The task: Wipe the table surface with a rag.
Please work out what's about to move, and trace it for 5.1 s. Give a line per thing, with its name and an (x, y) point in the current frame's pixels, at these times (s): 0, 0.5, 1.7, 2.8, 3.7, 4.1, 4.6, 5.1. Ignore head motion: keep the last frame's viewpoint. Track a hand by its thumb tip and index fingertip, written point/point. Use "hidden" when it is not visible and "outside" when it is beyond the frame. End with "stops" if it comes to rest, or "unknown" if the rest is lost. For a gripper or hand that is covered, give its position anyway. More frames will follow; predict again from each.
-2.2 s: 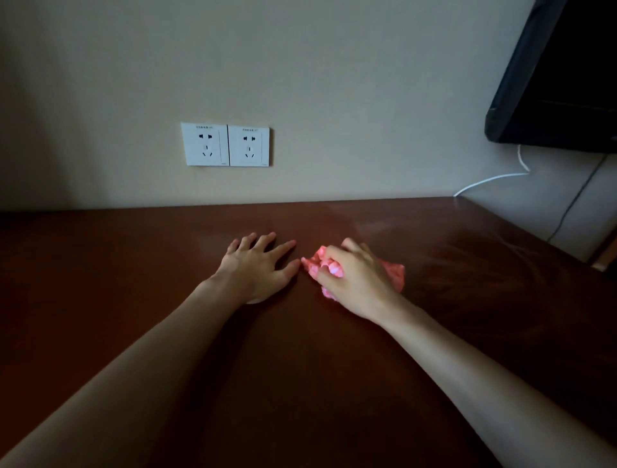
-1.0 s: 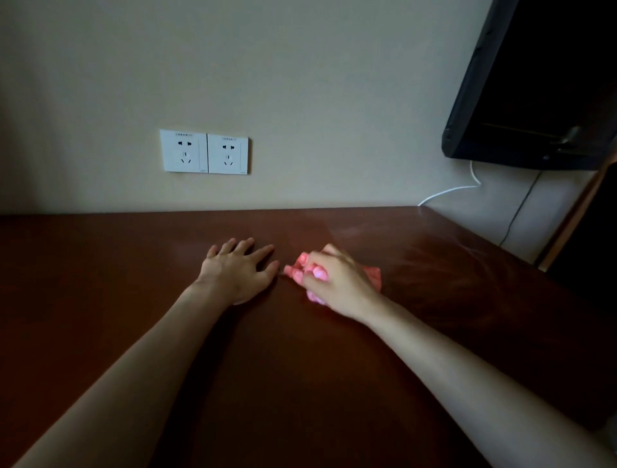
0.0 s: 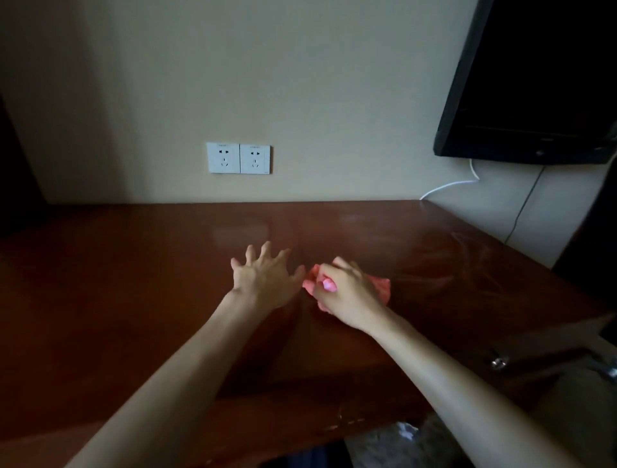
pink rag: (346, 288) (355, 308) (379, 320) (375, 306) (360, 253) (336, 215) (360, 259) (340, 212)
left hand: (304, 268)/(289, 250) (297, 316)/(284, 288) (299, 318)/(284, 289) (323, 294)/(322, 268) (321, 243)/(314, 226) (324, 242)/(318, 227) (329, 236)/(319, 226) (321, 241)/(317, 225)
right hand: (307, 284)/(323, 289) (313, 297)/(329, 301) (341, 307)/(351, 314) (344, 301)/(343, 301) (331, 244)/(335, 246) (313, 209)/(317, 213) (329, 252)/(334, 253) (317, 205)/(322, 207)

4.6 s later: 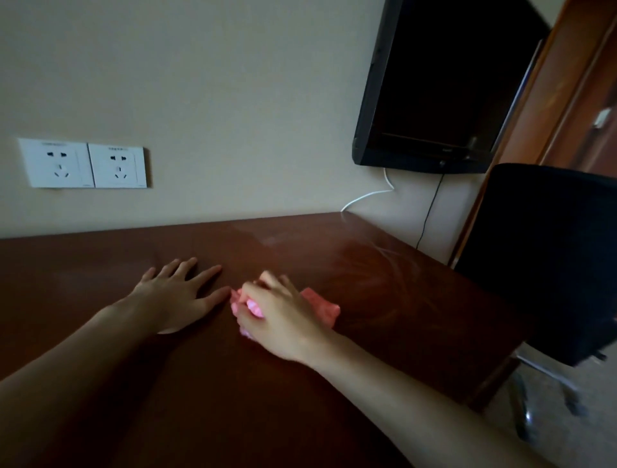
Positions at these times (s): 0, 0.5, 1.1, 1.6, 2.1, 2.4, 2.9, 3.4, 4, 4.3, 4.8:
pink rag: (283, 310) (253, 234) (268, 285) (254, 240) (265, 252) (322, 342) (348, 363) (353, 407) (367, 394) (369, 362) (344, 341)
left hand: (234, 288)/(222, 262) (226, 287)/(220, 260) (229, 288)/(219, 263) (228, 288)/(221, 263) (228, 287)/(219, 263) (236, 301)/(217, 276) (266, 420)/(246, 360) (270, 419)/(248, 357) (266, 418)/(247, 358) (267, 420)/(246, 358) (253, 319)/(236, 305)
right hand: (237, 307)/(245, 306) (221, 227)/(229, 229) (230, 280)/(241, 283) (221, 234)/(231, 241) (228, 243)/(238, 247) (275, 340)/(288, 337) (292, 355)/(304, 356) (301, 401)/(310, 402) (314, 384)/(325, 385) (316, 346)/(326, 348) (299, 332)/(305, 334)

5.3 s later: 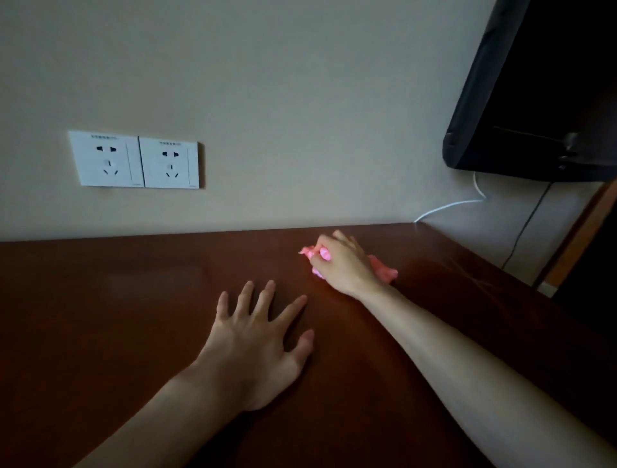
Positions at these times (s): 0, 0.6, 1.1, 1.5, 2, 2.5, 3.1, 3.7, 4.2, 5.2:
pink rag: (348, 264) (382, 332) (309, 252) (315, 252) outside (469, 413) (479, 418) (435, 368) (458, 395) (458, 417)
left hand: (316, 331)/(310, 287) (313, 336)/(305, 296) (312, 334)/(305, 292) (318, 334)/(310, 291) (336, 347)/(305, 313) (359, 366)/(334, 317) (363, 372)/(337, 321) (362, 371)/(336, 319) (362, 370)/(336, 319) (336, 313)/(324, 282)
right hand: (311, 255)/(318, 257) (331, 322)/(340, 320) (268, 238)/(279, 244) (288, 243)/(296, 250) (401, 455)/(402, 446) (403, 387)/(409, 389) (421, 398)/(421, 394) (381, 346)/(390, 348) (394, 369)/(405, 363) (388, 391)/(401, 391)

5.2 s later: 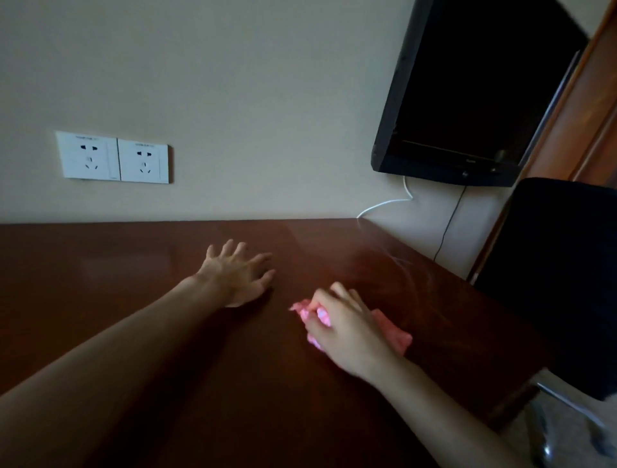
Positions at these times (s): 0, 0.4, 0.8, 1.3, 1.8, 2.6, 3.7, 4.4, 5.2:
pink rag: (350, 328) (300, 230) (299, 228) (310, 234) (312, 241) (355, 367) (383, 411) (403, 344) (349, 268)
left hand: (275, 271)/(269, 253) (274, 273)/(272, 251) (274, 274)/(273, 250) (276, 272)/(275, 248) (278, 273)/(274, 250) (255, 323)/(240, 292) (288, 339)/(282, 318) (336, 367)/(327, 328) (313, 276)/(312, 259)
right hand: (305, 314)/(316, 317) (271, 218)/(278, 226) (274, 221)/(280, 225) (288, 227)/(293, 230) (286, 231)/(298, 239) (302, 354)/(311, 363) (334, 416)/(332, 404) (357, 332)/(364, 334) (319, 257)/(327, 261)

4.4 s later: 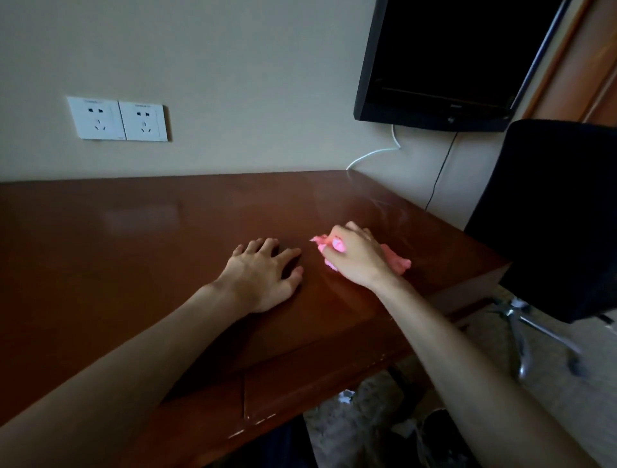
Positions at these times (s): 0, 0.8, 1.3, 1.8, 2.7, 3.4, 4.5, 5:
pink rag: (361, 255) (328, 207) (315, 183) (343, 246) (291, 188) (312, 301) (379, 262) (365, 235)
left hand: (302, 267)/(299, 245) (294, 212)/(295, 200) (295, 212)/(297, 196) (292, 214)/(291, 201) (282, 209)/(273, 192) (239, 242)/(225, 224) (332, 272)/(326, 247) (321, 220)/(313, 203)
right hand: (324, 247)/(330, 249) (302, 199)/(309, 202) (293, 175)/(300, 181) (314, 241)/(318, 246) (266, 182)/(274, 188) (286, 307)/(286, 306) (348, 252)/(350, 254) (336, 225)/(342, 228)

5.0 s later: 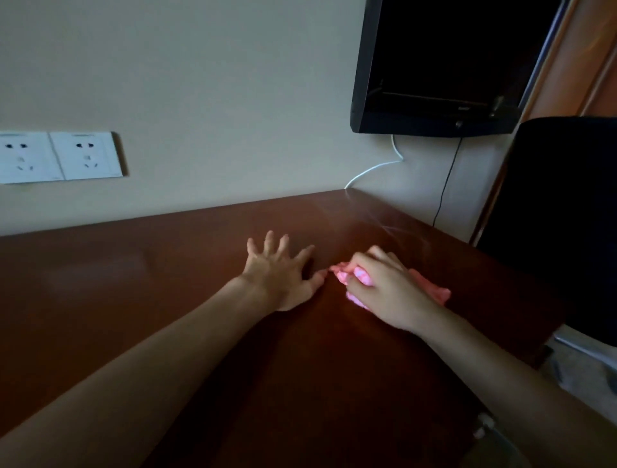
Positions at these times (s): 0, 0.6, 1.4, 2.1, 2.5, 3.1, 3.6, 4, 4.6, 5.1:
pink rag: (388, 288) (324, 202) (375, 269) (318, 200) (347, 201) (343, 202) (350, 229) (346, 212) (364, 203) (331, 234)
left hand: (326, 269)/(313, 243) (325, 263)/(316, 234) (321, 268)/(315, 246) (310, 251)/(306, 224) (310, 250)/(308, 223) (310, 250)/(307, 225) stops
right hand: (347, 276)/(355, 278) (296, 196)/(301, 200) (342, 262)/(344, 267) (294, 197)/(300, 201) (324, 190)/(325, 194) (322, 198)/(329, 204) (330, 191)/(347, 190) (335, 204)/(336, 210) (349, 200)/(347, 204) (322, 230)/(315, 231)

